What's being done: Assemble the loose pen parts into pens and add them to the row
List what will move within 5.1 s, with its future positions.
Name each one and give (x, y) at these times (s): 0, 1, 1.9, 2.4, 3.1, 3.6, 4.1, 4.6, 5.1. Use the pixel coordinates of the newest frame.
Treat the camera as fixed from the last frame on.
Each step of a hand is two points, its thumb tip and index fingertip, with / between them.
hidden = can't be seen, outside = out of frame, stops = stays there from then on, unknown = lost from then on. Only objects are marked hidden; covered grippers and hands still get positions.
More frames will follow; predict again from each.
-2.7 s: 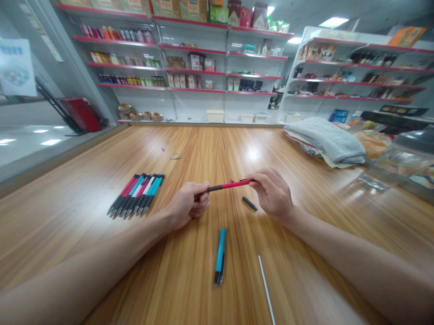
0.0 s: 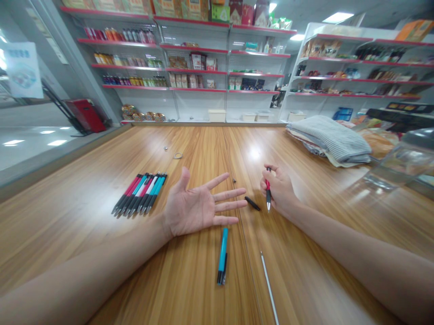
red pen: (268, 190) (224, 198) (178, 177) (178, 180) (112, 183) (120, 190) stops
blue pen barrel: (223, 255) (223, 255) (223, 255) (223, 255) (223, 255) (223, 255) (223, 255) (241, 269) (252, 248)
white ink refill: (269, 288) (269, 288) (269, 288) (269, 288) (269, 288) (269, 288) (269, 288) (269, 288) (265, 268)
left hand: (199, 167)/(234, 175) (221, 189)/(233, 191) (180, 189)/(190, 196) (182, 183)/(173, 191) (122, 190)/(107, 198) (123, 197)/(114, 205) (198, 285)/(222, 233) (232, 321)/(245, 249) (255, 320)/(280, 286)
right hand: (263, 171)/(266, 166) (237, 222)/(222, 222) (257, 183)/(249, 179) (257, 181)/(251, 180) (262, 184)/(258, 185) (264, 183)/(260, 183) (401, 311)/(416, 307) outside outside

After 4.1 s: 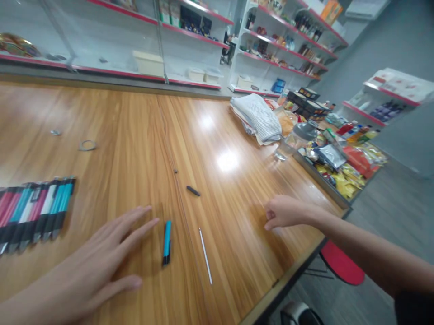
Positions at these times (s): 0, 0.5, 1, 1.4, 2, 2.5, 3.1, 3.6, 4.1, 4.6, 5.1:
blue pen barrel: (167, 242) (183, 246) (192, 228) (174, 214) (175, 208) (138, 193) (170, 225) (140, 211) (138, 205) (138, 206) (148, 211)
white ink refill: (205, 255) (205, 255) (201, 238) (187, 213) (187, 213) (188, 215) (183, 232) (161, 200) (162, 204) (159, 203) (165, 206)
left hand: (147, 271)/(163, 228) (180, 278)/(186, 232) (194, 271)/(211, 245) (178, 218)/(181, 195) (174, 212)/(173, 211) (141, 189)/(153, 187) (166, 229)/(173, 227) (157, 209)/(159, 206) (158, 204)/(152, 203) (157, 205)/(153, 203) (167, 208)/(165, 207)
right hand: (269, 228)/(275, 224) (274, 276)/(280, 278) (240, 299)/(237, 273) (210, 304)/(209, 301) (197, 192)/(196, 195) (195, 221)/(190, 225) (188, 202)/(183, 199) (188, 198)/(186, 198) (180, 210)/(179, 213) stops

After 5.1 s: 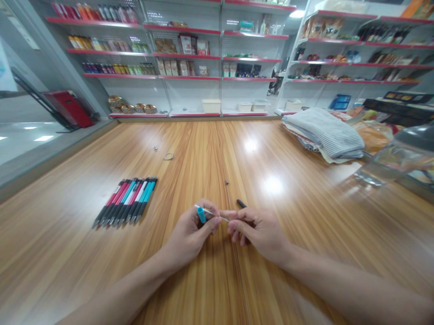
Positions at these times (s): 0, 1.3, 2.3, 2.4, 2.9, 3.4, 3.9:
blue pen barrel: (201, 216) (224, 223) (200, 217) (203, 226) (203, 243) (204, 244) (205, 248)
white ink refill: (216, 215) (229, 222) (203, 191) (214, 201) (225, 218) (224, 222) hidden
black pen grip: (242, 205) (242, 205) (240, 205) (239, 209) (237, 206) (235, 210) (231, 222)
left hand: (219, 218)/(216, 217) (215, 226)/(230, 217) (202, 200)/(206, 205) (209, 206)/(211, 217) (219, 220)/(219, 235) (221, 221)/(221, 236) (224, 230)/(230, 238)
right hand: (232, 222)/(232, 230) (235, 226)/(233, 217) (242, 209)/(238, 207) (241, 207)/(240, 202) (244, 205)/(245, 200) (241, 210)/(241, 205) (236, 220)/(237, 218)

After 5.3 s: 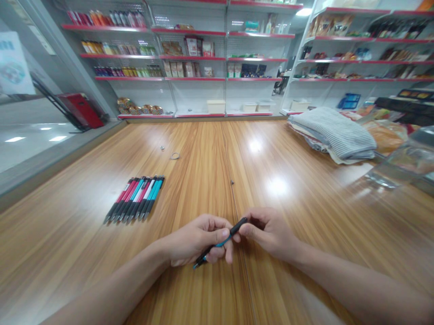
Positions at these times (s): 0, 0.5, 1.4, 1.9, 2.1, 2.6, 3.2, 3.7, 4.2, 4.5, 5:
blue pen barrel: (212, 248) (212, 249) (222, 242) (206, 240) (208, 241) (202, 239) (200, 240) (201, 239) (212, 240) (214, 238) (218, 239)
black pen grip: (238, 226) (238, 227) (238, 230) (220, 207) (218, 207) (218, 209) (219, 211) (217, 206) (220, 210) stops
small metal pen tip: (232, 182) (232, 182) (232, 182) (233, 185) (229, 191) (223, 198) (222, 201) (221, 196) (221, 200) (220, 195) (220, 194)
left hand: (231, 230)/(238, 243) (233, 230)/(240, 246) (233, 224)/(238, 242) (219, 206)/(224, 215) (217, 204)/(223, 213) (219, 207)/(226, 209) (219, 210)/(231, 212) (217, 205)/(226, 208) (221, 209)/(230, 213) stops
right hand: (238, 230)/(241, 237) (239, 229)/(240, 233) (240, 216)/(244, 235) (235, 185)/(235, 188) (233, 192)/(231, 191) (226, 198)/(224, 185) (225, 202)/(225, 195) (223, 196)/(222, 190) (222, 196)/(218, 190) (224, 196)/(213, 201) (223, 196)/(215, 199)

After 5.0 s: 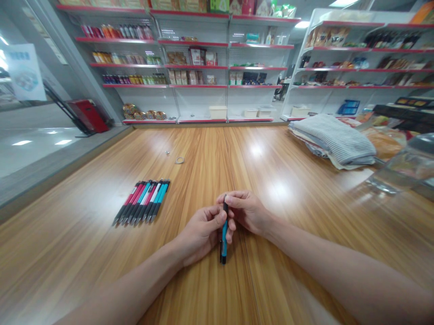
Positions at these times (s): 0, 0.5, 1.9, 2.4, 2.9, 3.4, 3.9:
blue pen barrel: (224, 241) (230, 246) (232, 250) (230, 250) (229, 252) (225, 234) hidden
black pen grip: (226, 210) (227, 211) (228, 216) (227, 217) (225, 215) (230, 202) hidden
small metal pen tip: (226, 198) (226, 199) (226, 203) (226, 203) (224, 204) (232, 191) hidden
left hand: (227, 213)/(233, 218) (229, 218)/(232, 221) (226, 216)/(234, 219) (227, 215)/(235, 220) (230, 219)/(231, 224) (227, 214)/(236, 215) (228, 219)/(226, 227)
right hand: (228, 199)/(220, 202) (227, 200)/(221, 203) (227, 203)/(224, 207) (227, 203)/(224, 207) (226, 205)/(225, 210) (234, 190)/(231, 194) (220, 216)/(216, 221)

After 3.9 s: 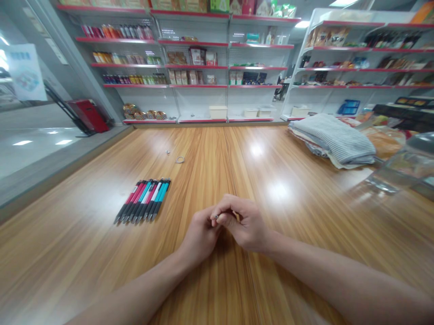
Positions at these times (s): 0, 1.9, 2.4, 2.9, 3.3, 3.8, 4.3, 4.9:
blue pen barrel: hidden (159, 167) (141, 182) (130, 192) (130, 192) (126, 192) (126, 192) (130, 189)
black pen grip: hidden (145, 146) (131, 183) (121, 207) (120, 209) (118, 208) (113, 210) hidden
left hand: (229, 218)/(226, 225) (156, 158)/(163, 157) unknown
right hand: (221, 214)/(217, 219) (227, 192)/(222, 190) (226, 193)/(221, 194) (225, 196)/(221, 194) (225, 197)/(220, 196) stops

